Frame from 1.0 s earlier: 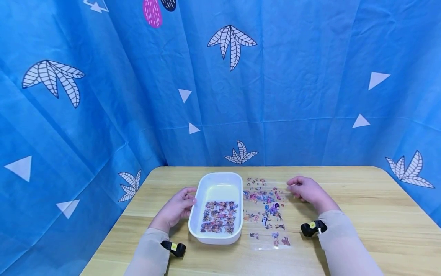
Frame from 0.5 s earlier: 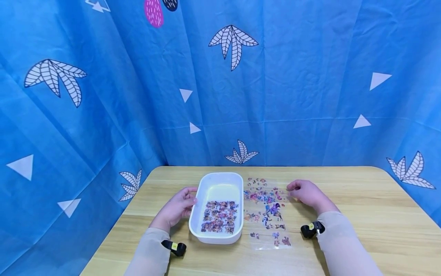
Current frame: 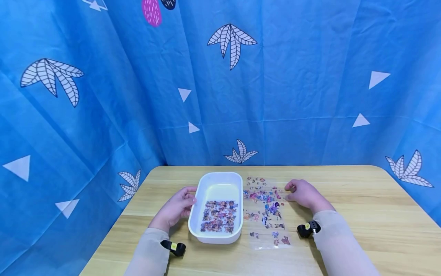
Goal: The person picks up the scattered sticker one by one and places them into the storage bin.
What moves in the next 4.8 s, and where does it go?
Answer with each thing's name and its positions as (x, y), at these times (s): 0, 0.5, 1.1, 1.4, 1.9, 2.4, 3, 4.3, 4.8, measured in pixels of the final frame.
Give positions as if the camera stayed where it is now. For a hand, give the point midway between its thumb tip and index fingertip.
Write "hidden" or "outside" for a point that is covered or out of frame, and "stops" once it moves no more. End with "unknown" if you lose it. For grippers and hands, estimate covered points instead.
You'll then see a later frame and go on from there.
clear sticker sheet with purple and orange ponies: (266, 201) (268, 200) (275, 194) (279, 193) (280, 195) (283, 183) (270, 177) (244, 194) (233, 201)
right hand: (284, 195) (287, 196) (291, 188) (296, 186) (297, 189) (300, 175) (289, 171) (260, 180) (253, 185)

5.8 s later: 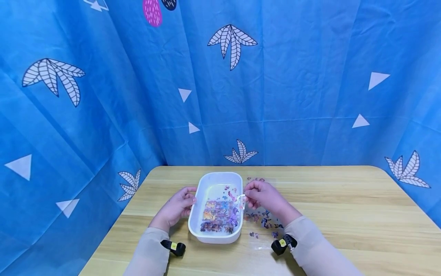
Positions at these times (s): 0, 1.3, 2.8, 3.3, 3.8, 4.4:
clear sticker sheet with purple and orange ponies: (223, 208) (219, 219) stops
right hand: (242, 193) (242, 197) (264, 188) (270, 182) stops

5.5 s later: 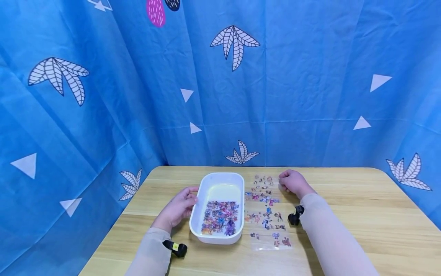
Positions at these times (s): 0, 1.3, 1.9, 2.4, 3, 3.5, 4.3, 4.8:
clear sticker sheet with small brownish figures: (265, 186) (272, 172) (264, 171) (255, 177) (244, 183) (234, 192) (227, 196) (224, 207)
right hand: (277, 179) (289, 174) (282, 170) (272, 172) (261, 177) (252, 183) (244, 190) (242, 193)

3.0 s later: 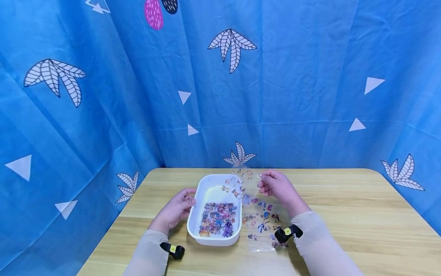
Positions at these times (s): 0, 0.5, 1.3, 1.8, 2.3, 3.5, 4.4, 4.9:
clear sticker sheet with small brownish figures: (242, 185) (231, 193) (224, 198) (221, 209) (219, 218) stops
right hand: (258, 178) (249, 185) (242, 191) (239, 195) (240, 196) (261, 188) (271, 208) (274, 212)

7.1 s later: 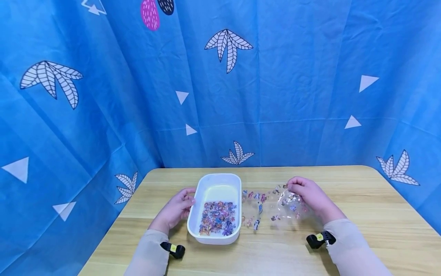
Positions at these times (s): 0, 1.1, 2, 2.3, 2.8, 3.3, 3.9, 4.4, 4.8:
clear sticker sheet with dark cartoon figures: (289, 205) (266, 192) (247, 196) (242, 198) (228, 198) (220, 206) (220, 212) (218, 219) (218, 219)
right hand: (286, 187) (280, 183) (261, 185) (255, 187) (245, 187) (234, 191) (232, 194) (234, 193) (243, 191)

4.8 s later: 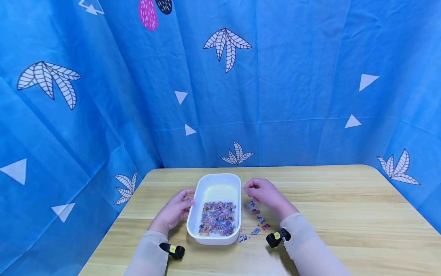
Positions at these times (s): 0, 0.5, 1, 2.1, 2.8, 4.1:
clear sticker sheet with pink and blue figures: (252, 220) (252, 220) (252, 220) (252, 220) (252, 219) (265, 211)
right hand: (242, 191) (247, 192) (249, 194) (249, 202) (251, 205) (267, 189)

